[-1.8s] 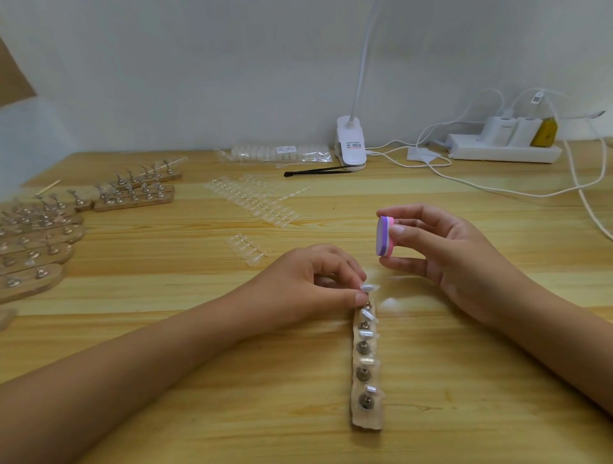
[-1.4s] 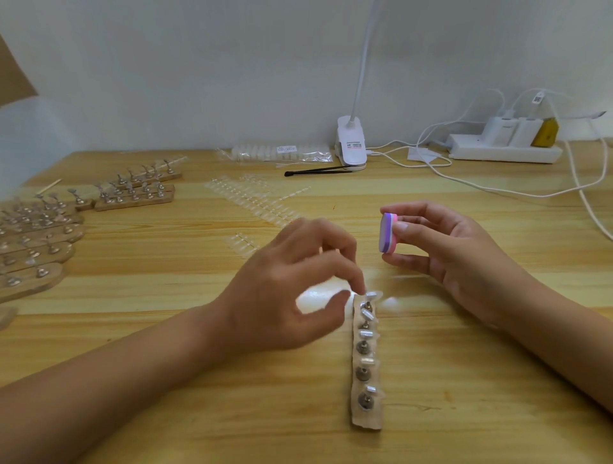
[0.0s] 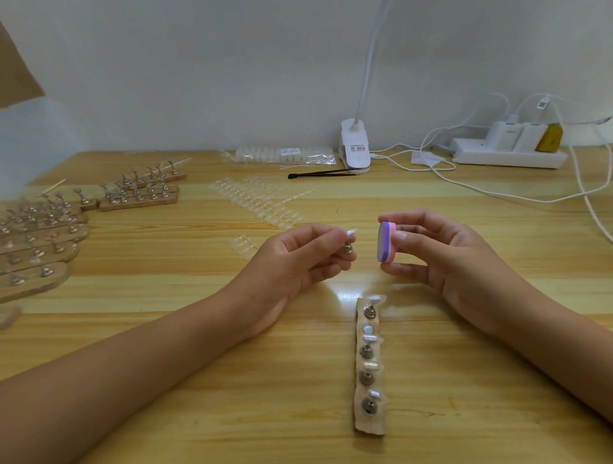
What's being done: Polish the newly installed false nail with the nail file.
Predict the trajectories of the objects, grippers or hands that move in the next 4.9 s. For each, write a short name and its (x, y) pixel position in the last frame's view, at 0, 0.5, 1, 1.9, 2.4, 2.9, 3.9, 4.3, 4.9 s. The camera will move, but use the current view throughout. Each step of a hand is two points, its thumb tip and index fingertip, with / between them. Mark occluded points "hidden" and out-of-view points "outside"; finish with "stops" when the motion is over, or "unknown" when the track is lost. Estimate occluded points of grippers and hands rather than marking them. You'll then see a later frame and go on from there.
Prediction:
pink and purple nail buffer: (386, 243) (384, 265) (380, 269) (357, 282) (378, 250) (371, 249) (370, 255) (396, 217) (405, 222)
false nail on metal stand: (349, 241) (357, 254) (360, 253) hidden hidden hidden (350, 263) (361, 268) (361, 269)
left hand: (348, 236)/(358, 237) (355, 249)/(368, 247) (357, 251)/(368, 250) (357, 250)/(349, 262) (356, 246)/(354, 261) (356, 252)/(352, 271) (362, 248)/(366, 263) (365, 263)/(362, 277) (364, 262)/(365, 277)
right hand: (397, 239)/(378, 222) (391, 256)/(360, 239) (385, 260)/(355, 245) (370, 279)/(364, 260) (377, 262)/(369, 241) (363, 277)/(356, 262) (368, 275)/(360, 253) (389, 250)/(384, 229) (387, 248)/(388, 234)

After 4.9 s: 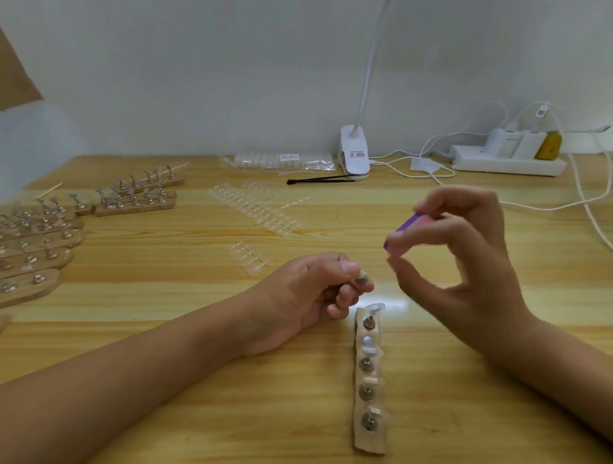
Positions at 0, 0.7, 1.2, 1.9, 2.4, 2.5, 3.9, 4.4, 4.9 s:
pink and purple nail buffer: (406, 231) (404, 243) (387, 245) (372, 264) (398, 229) (370, 263) (386, 249) (378, 232) (364, 238)
false nail on metal stand: (361, 278) (356, 261) (355, 254) (353, 257) (354, 261) (353, 261) (359, 271) (361, 280) (361, 287)
left hand: (364, 271)/(365, 287) (353, 247)/(368, 274) (355, 231)/(370, 260) (353, 248)/(368, 262) (355, 249)/(362, 273) (354, 248)/(361, 267) (361, 264)/(359, 281) (368, 276)/(367, 288) (372, 272)/(370, 297)
right hand: (387, 258)/(389, 244) (399, 265)/(419, 218) (380, 263)/(390, 221) (386, 264)/(380, 240) (411, 227)/(399, 205) (386, 255)/(368, 232) (401, 251)/(374, 228) (391, 235)/(369, 212) (376, 241)/(354, 217)

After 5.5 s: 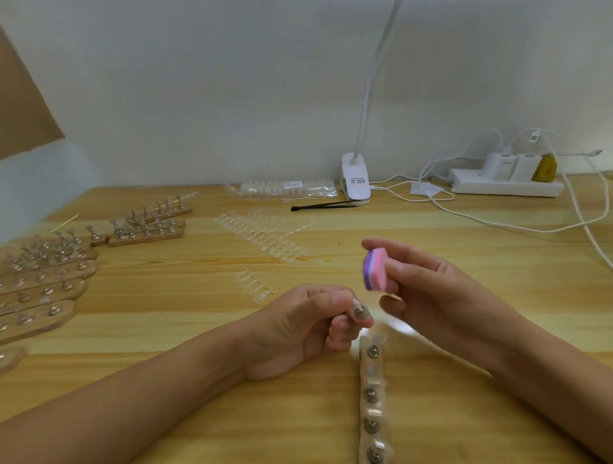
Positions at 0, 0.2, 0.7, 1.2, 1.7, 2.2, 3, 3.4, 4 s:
pink and purple nail buffer: (375, 270) (368, 261) (360, 281) (369, 277) (375, 256) (398, 251) (394, 257) (390, 262) (389, 264)
false nail on metal stand: (359, 310) (359, 304) (358, 303) (358, 301) (357, 299) (354, 355) (377, 359) (372, 355) hidden
left hand: (369, 301)/(367, 323) (371, 299)/(366, 316) (359, 281)/(364, 304) (357, 280)/(362, 299) (355, 287)/(357, 307) (363, 329)/(355, 366) (382, 357)/(371, 357) (374, 360)/(364, 352) (366, 368)/(376, 354)
right hand: (381, 273)/(356, 247) (380, 264)/(360, 239) (373, 278)/(347, 253) (383, 274)/(360, 248) (387, 258)/(374, 238) (408, 252)/(392, 235) (405, 259)/(387, 243) (403, 263)/(383, 246) (400, 264)/(381, 248)

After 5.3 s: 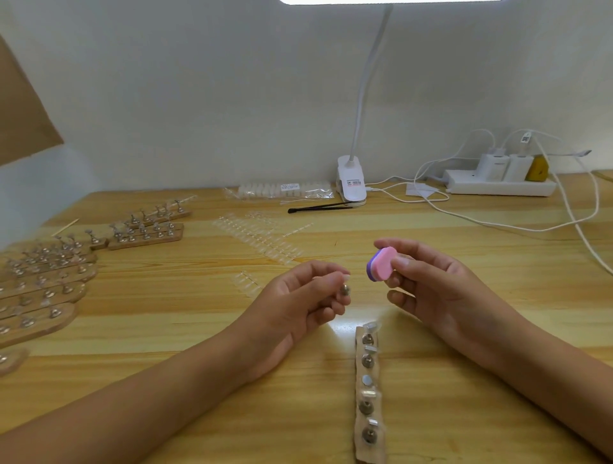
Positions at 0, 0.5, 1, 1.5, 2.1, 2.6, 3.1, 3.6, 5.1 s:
pink and purple nail buffer: (381, 264) (381, 258) (370, 270) (365, 276) (374, 286) (372, 303) (370, 267) (364, 254) (391, 255)
false nail on metal stand: (345, 287) (355, 308) (358, 318) (357, 328) (352, 305) (356, 315) (352, 317) (355, 316) (368, 378)
left hand: (348, 279)/(354, 277) (354, 297)/(367, 307) (363, 317)/(369, 318) (363, 325)/(374, 323) (355, 306)/(359, 306) (359, 321)/(361, 318) (353, 311)/(363, 317) (351, 309)/(367, 311) (358, 374)/(365, 368)
right hand: (392, 263)/(370, 243) (391, 264)/(375, 241) (383, 274)/(360, 255) (375, 277)/(352, 262) (384, 277)/(358, 255) (374, 293)/(343, 280) (376, 268)/(353, 252) (374, 258)/(356, 246) (402, 255)/(384, 245)

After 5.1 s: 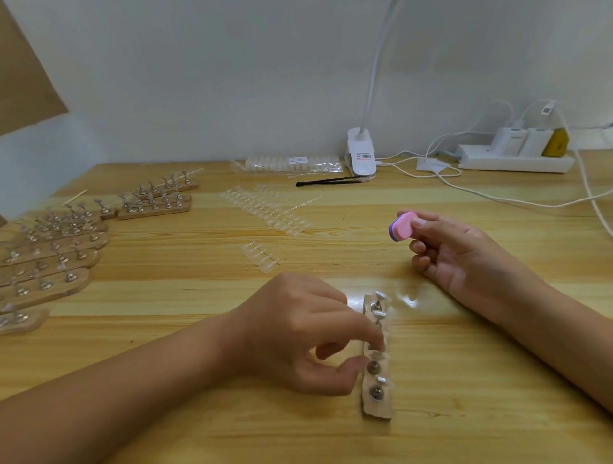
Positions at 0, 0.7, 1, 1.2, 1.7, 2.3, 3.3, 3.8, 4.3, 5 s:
pink and purple nail buffer: (402, 226) (399, 230) (399, 230) (400, 229) (395, 232) (382, 265) (379, 265) stops
false nail on metal stand: (374, 364) (370, 302) (335, 236) (336, 228) (351, 248) (360, 266) (366, 267) hidden hidden hidden
left hand: (367, 336)/(374, 332) (372, 293)/(363, 285) (340, 238)/(338, 229) (339, 235)/(348, 236) (348, 230)/(366, 244) (357, 265)/(373, 256) (364, 263)/(381, 262) (362, 258)/(374, 268) (363, 262)/(357, 272) (363, 266)/(354, 277)
right hand: (413, 225)/(395, 215) (410, 230)/(391, 219) (410, 229)/(390, 218) (411, 229)/(390, 217) (404, 233)/(384, 218) (388, 259)/(369, 241) (391, 261)/(374, 240) (391, 264)/(370, 245) (394, 260)/(371, 242) (393, 257)/(368, 238)

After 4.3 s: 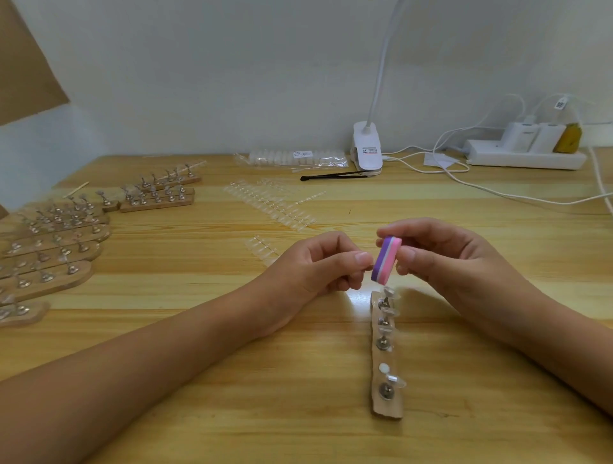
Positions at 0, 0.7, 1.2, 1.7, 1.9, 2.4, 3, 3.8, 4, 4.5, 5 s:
pink and purple nail buffer: (385, 260) (386, 259) (378, 262) (377, 259) (376, 261) (371, 260) (378, 275) (381, 276) (377, 266) stops
left hand: (372, 258)/(365, 268) (371, 262)/(362, 273) (368, 257)/(356, 272) (366, 256)/(354, 268) (368, 256)/(353, 268) (363, 251)/(348, 264) (368, 266)/(359, 280) (367, 274)/(356, 297) (365, 263)/(359, 290) (371, 280)/(362, 294) (366, 259)/(359, 273)
right hand: (404, 257)/(380, 238) (403, 253)/(377, 233) (392, 255)/(374, 239) (398, 258)/(378, 236) (393, 260)/(377, 237) (386, 259)/(378, 237) (384, 266)/(364, 248) (389, 261)/(367, 248) (397, 266)/(365, 232) (382, 269)/(363, 232) (379, 281)/(368, 238)

